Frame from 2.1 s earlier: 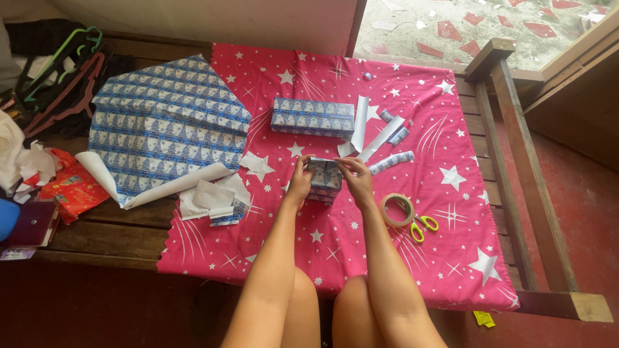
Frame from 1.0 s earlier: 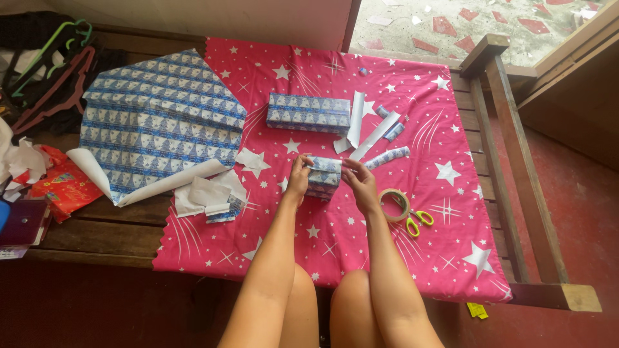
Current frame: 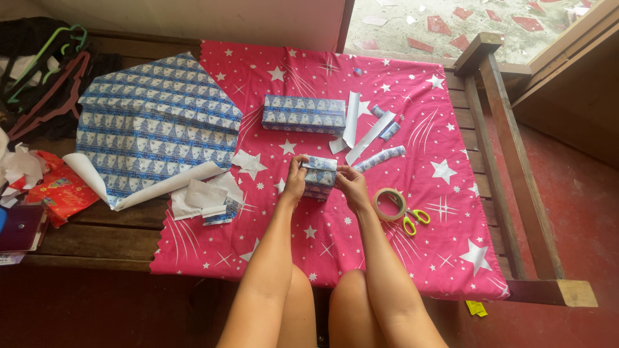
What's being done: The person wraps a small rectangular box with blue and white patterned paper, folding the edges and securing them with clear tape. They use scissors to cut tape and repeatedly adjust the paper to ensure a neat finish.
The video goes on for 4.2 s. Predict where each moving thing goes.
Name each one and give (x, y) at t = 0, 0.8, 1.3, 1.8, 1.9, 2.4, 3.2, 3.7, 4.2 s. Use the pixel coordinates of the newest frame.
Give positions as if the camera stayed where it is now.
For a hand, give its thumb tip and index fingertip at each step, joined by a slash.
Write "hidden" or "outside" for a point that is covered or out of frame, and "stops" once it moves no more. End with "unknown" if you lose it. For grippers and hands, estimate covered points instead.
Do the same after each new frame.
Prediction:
left hand: (304, 168)/(308, 158) (324, 176)/(307, 150) (324, 174)/(307, 151) (324, 174)/(308, 152) (320, 171)/(308, 149) (312, 167)/(311, 149) (308, 161)/(304, 153) (307, 165)/(310, 157) (305, 165)/(293, 145)

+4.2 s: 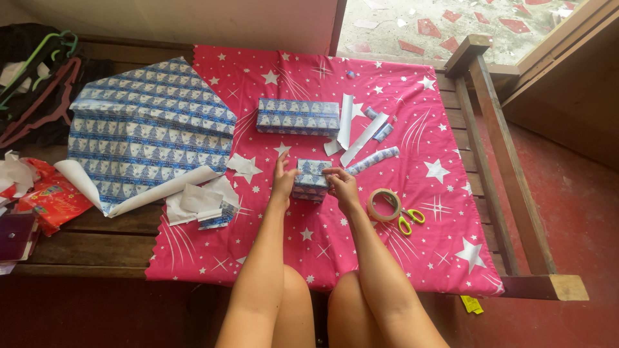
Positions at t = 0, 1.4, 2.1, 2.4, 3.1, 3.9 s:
small box in blue patterned paper: (311, 180) (313, 162) (324, 149) (312, 152) (306, 172) (315, 177)
left hand: (299, 169)/(287, 149) (324, 160)/(314, 145) (359, 173)/(358, 148) (292, 145)/(283, 140) (301, 162)/(284, 162) (304, 164)/(295, 166)
right hand: (328, 177)/(324, 172) (336, 165)/(338, 153) (357, 166)/(357, 151) (338, 162)/(339, 146) (326, 174)/(326, 164) (361, 180)/(366, 179)

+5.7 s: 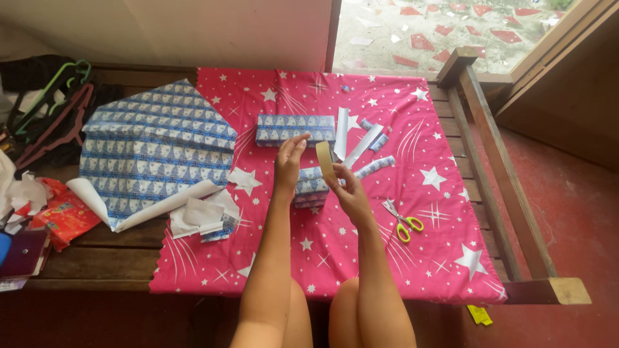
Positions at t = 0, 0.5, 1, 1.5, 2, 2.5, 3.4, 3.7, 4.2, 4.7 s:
roll of clear tape: (326, 160) (326, 162) (323, 162) (328, 170) (329, 184) (335, 184) (341, 189) (346, 175) (345, 183) (343, 179)
left hand: (302, 142)/(310, 135) (312, 147)/(319, 143) (312, 145)/(312, 147) (318, 143)/(315, 145) (340, 145)/(335, 145) (346, 152)/(343, 148) (341, 164)/(347, 143) (345, 155)/(350, 153) stops
right hand: (327, 176)/(325, 165) (326, 177)/(324, 167) (322, 179)/(323, 167) (328, 172)/(332, 163) (334, 170)/(336, 157) (346, 158)/(349, 156) (354, 158)/(355, 156) (356, 158)/(356, 158) (364, 155)/(357, 153) (367, 154)/(359, 152)

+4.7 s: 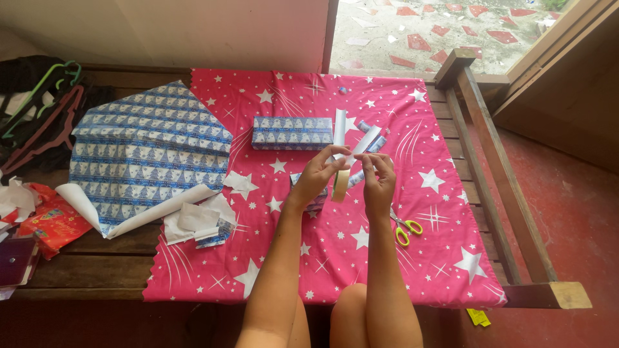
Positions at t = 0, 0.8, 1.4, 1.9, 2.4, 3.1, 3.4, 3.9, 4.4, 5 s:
roll of clear tape: (340, 184) (346, 196) (349, 198) (346, 202) (346, 208) (341, 209) (344, 210) (345, 207) (346, 212) (343, 203)
scissors with yellow-green handles: (402, 226) (402, 226) (401, 217) (402, 217) (394, 203) (381, 196) (383, 196) (383, 194) (381, 195) (396, 197)
left hand: (344, 160)/(349, 155) (350, 173)/(355, 162) (342, 178)/(353, 164) (344, 183)/(357, 171) (345, 184)/(360, 174) (345, 184)/(359, 174) (345, 185)/(359, 175) (356, 170)/(358, 172) (352, 167)/(356, 168) (352, 179)/(347, 154)
right hand: (365, 159)/(356, 156) (407, 181)/(403, 175) (399, 228)/(398, 220) (404, 226)/(402, 210) (390, 222)/(380, 202) (383, 212)/(369, 194) (386, 211)/(372, 194) (384, 202)/(371, 191) (384, 213)/(373, 195) (392, 216)/(387, 196)

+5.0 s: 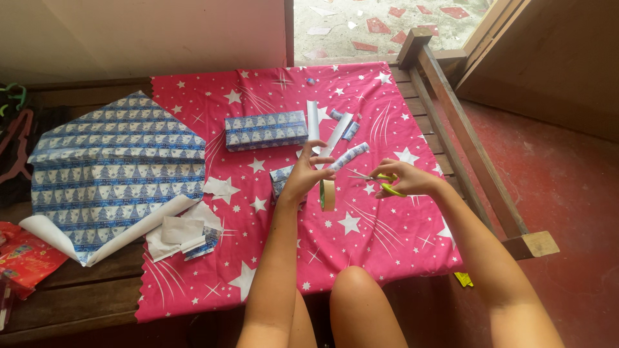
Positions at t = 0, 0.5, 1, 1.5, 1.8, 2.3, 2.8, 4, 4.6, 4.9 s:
roll of clear tape: (327, 194) (332, 192) (334, 195) (353, 197) (370, 183) (367, 174) stops
scissors with yellow-green handles: (377, 181) (366, 181) (360, 181) (376, 191) (394, 199) (394, 207) stops
left hand: (332, 169)/(324, 145) (330, 162)/(320, 140) (336, 164)/(326, 140) (337, 161)/(326, 141) (324, 153)/(310, 137) (306, 151)/(290, 139) (297, 153)/(282, 143) (286, 163)/(296, 153) (292, 169)/(294, 146) (270, 167)/(259, 153)
right hand: (376, 200)/(368, 181) (367, 198)/(357, 179) (367, 197)/(355, 182) (379, 207)/(373, 187) (390, 215)/(396, 190) (378, 167)/(370, 156) (377, 203)/(335, 195) (300, 160)/(303, 148) (307, 156)/(309, 155) (310, 159)/(315, 146)

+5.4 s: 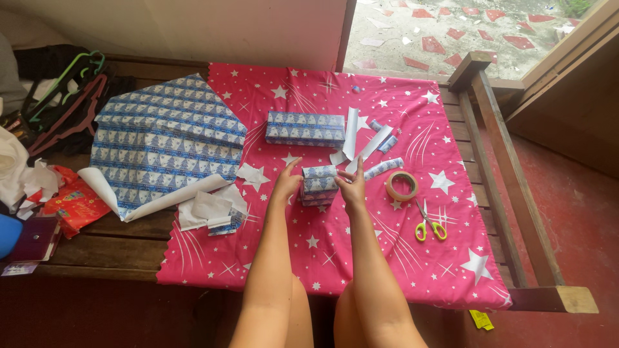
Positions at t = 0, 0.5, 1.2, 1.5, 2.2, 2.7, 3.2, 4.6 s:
left hand: (302, 178)/(302, 156) (305, 180)/(313, 170) (307, 181)/(314, 178) (309, 178)/(312, 169) (307, 177)/(311, 174) (301, 171)/(309, 176) (316, 174)/(309, 177) (315, 176)/(308, 163)
right hand: (336, 179)/(362, 158) (333, 179)/(354, 160) (329, 177)/(350, 153) (332, 171)/(351, 155) (332, 176)/(348, 159) (328, 179)/(350, 160) (340, 171)/(362, 160) (331, 177)/(350, 163)

